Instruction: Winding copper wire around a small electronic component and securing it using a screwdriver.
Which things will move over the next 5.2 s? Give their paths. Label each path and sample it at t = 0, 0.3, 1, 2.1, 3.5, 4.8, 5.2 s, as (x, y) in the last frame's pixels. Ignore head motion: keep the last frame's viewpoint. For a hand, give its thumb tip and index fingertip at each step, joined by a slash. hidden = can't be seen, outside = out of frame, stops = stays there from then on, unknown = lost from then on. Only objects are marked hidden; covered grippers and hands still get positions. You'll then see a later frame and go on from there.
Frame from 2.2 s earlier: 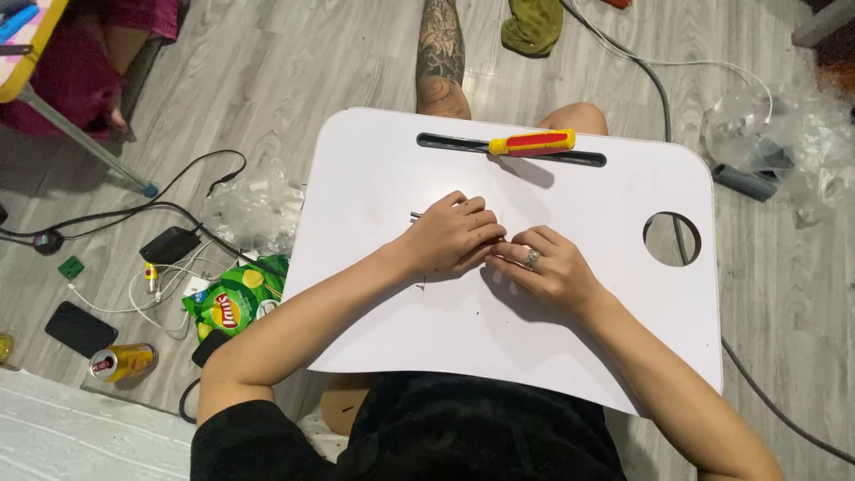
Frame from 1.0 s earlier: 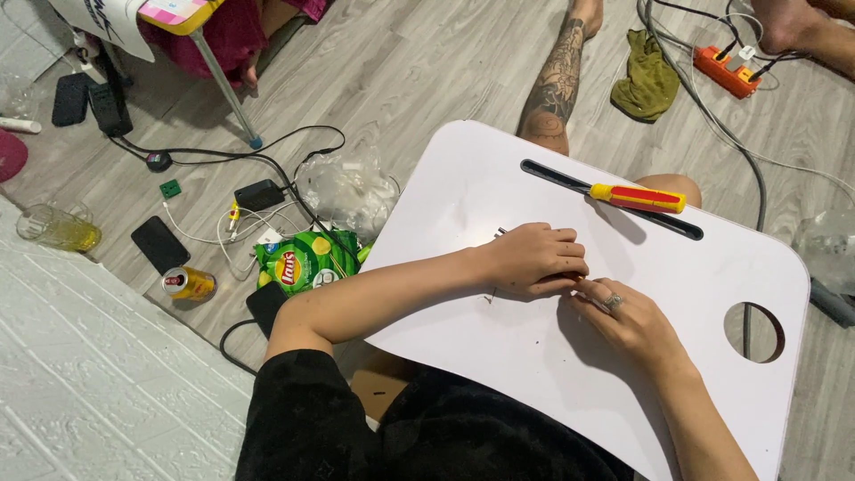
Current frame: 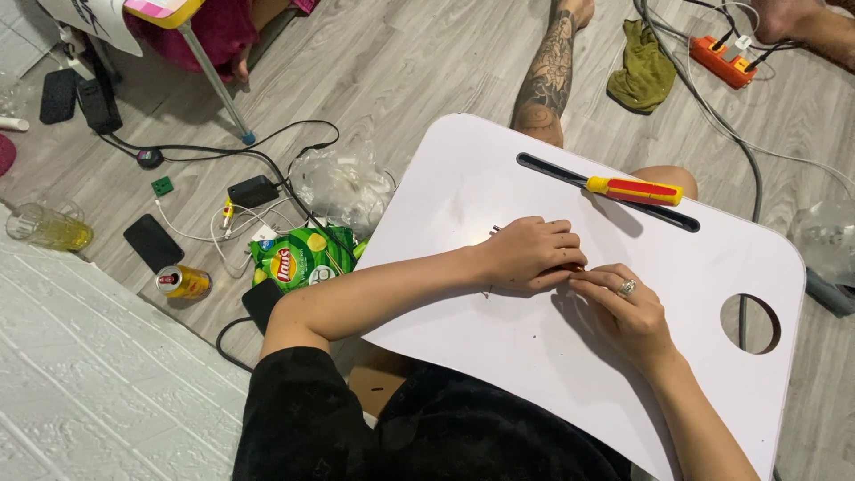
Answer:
copper-wound motor armature: (542, 251) (542, 247) (541, 248) (559, 285) (561, 276) (553, 275) (549, 276)
left hand: (569, 274)/(581, 260) (581, 265)/(581, 249) (583, 262)/(579, 249) (588, 293)/(590, 284) (584, 289)/(582, 269) (577, 285)/(578, 269) (576, 289)/(580, 275)
right hand: (583, 281)/(572, 284) (583, 275)/(576, 278) (596, 273)/(592, 276) (624, 292)/(614, 281) (577, 300)/(577, 297) stops

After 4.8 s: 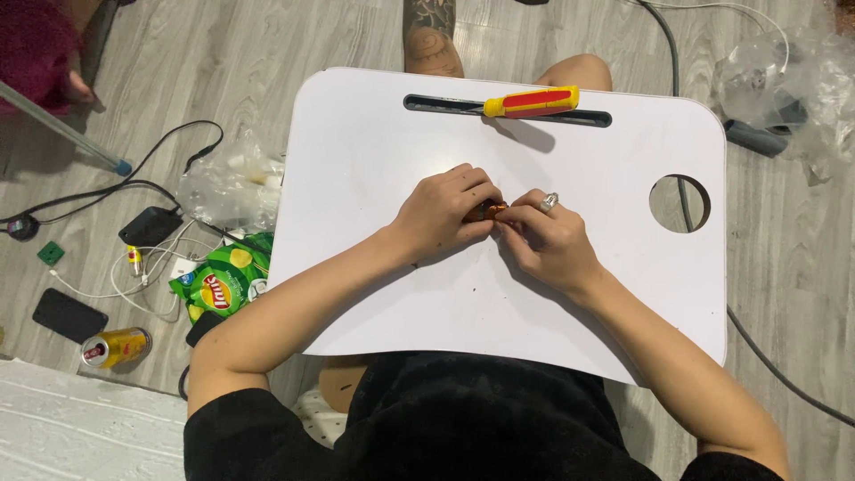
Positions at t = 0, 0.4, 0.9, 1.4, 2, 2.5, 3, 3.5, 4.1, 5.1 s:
copper-wound motor armature: (470, 214) (468, 217) (462, 214) (456, 208) stops

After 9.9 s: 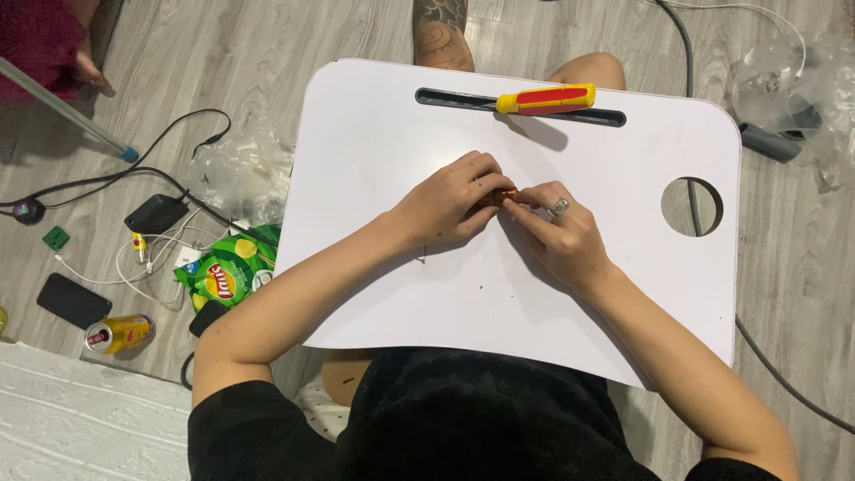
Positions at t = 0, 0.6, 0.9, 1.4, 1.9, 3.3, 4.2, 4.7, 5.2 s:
copper-wound motor armature: (478, 202) (484, 206) (485, 215) (485, 214) (491, 213) (489, 217) (488, 214) (484, 213) (479, 205)
left hand: (496, 205)/(509, 186) (505, 220)/(514, 195) (501, 236)/(514, 205) (498, 231)/(514, 204) (504, 229)/(515, 196) (505, 226)/(514, 195) (499, 218)/(514, 193) (496, 215)/(511, 192) (482, 225)/(504, 168)
right hand: (514, 203)/(506, 205) (512, 215)/(504, 205) (509, 220)/(506, 207) (507, 221)/(505, 212) (516, 215)/(512, 221) (518, 213)/(525, 199) (536, 201)/(556, 184) (532, 208)/(547, 179) (550, 219)/(529, 178)

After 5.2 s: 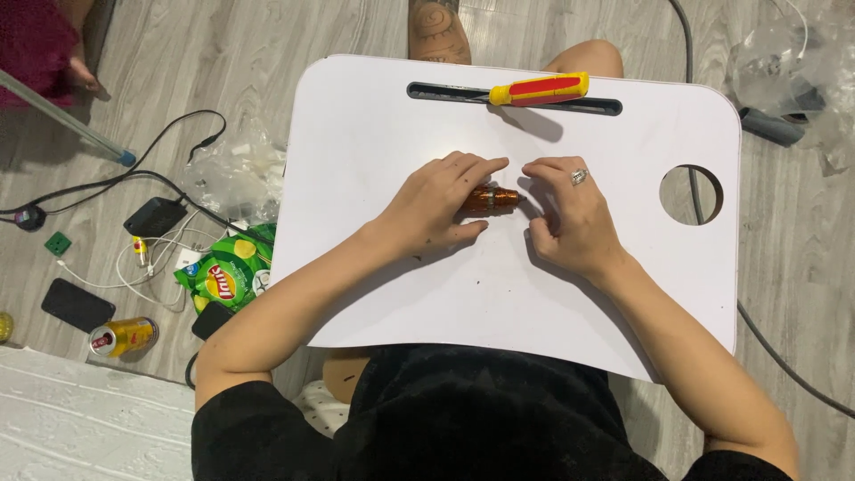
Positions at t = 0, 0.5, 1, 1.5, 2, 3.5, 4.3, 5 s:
left hand: (480, 220)/(500, 161) (436, 162)/(450, 120) (475, 215)/(490, 158) (484, 212)/(487, 187) (484, 208)/(486, 185) (503, 212)/(502, 191) (506, 213)/(500, 194) (496, 200)/(494, 189)
right hand: (549, 212)/(526, 170) (551, 210)/(520, 174) (533, 208)/(515, 182) (504, 201)/(503, 196) (511, 196)/(513, 195) (513, 208)/(513, 208) (519, 212)/(529, 217) (554, 198)/(559, 199)

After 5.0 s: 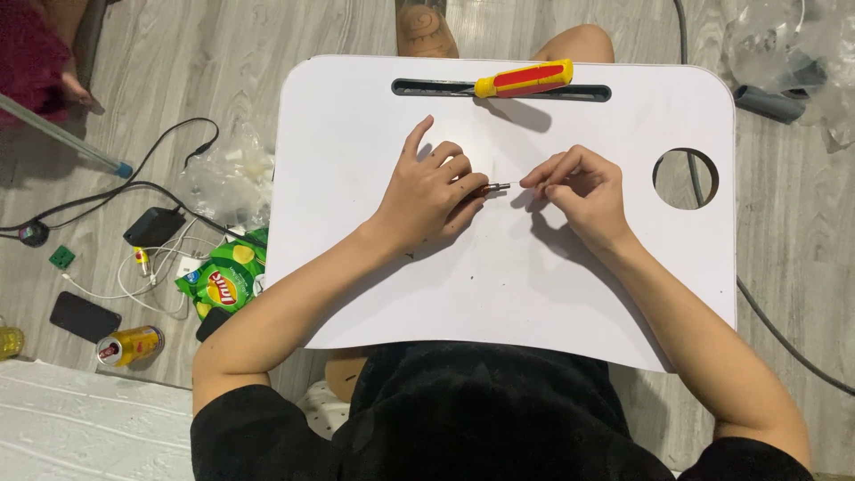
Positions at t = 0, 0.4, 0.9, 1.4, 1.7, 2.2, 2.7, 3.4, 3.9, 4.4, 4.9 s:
copper-wound motor armature: (454, 194) (451, 191) (447, 197) (447, 197) (447, 200) (443, 202) (434, 195) (460, 189) (477, 178) (473, 174) (465, 186)
yellow and red screwdriver: (504, 84) (504, 84) (504, 84) (504, 84) (504, 84) (496, 94) (630, 104) (604, 138) (570, 168) (528, 204) (513, 221)
left hand: (486, 195)/(484, 183) (496, 211)/(490, 175) (508, 217)/(511, 202) (504, 210)/(504, 205) (493, 196)/(501, 193) (485, 199)/(495, 182) (497, 203)/(494, 202) (469, 209)/(466, 211) (486, 191)/(486, 191) (490, 182)/(488, 182) (488, 195)/(490, 205)
right hand: (545, 189)/(550, 191) (524, 198)/(526, 196) (503, 223)/(505, 220) (517, 203)/(520, 198) (553, 154)/(559, 144) (503, 95)/(495, 74) (610, 144)/(615, 92) (606, 139)/(587, 127) (569, 163)/(558, 147) (530, 200)/(516, 182) (508, 218)/(498, 165)

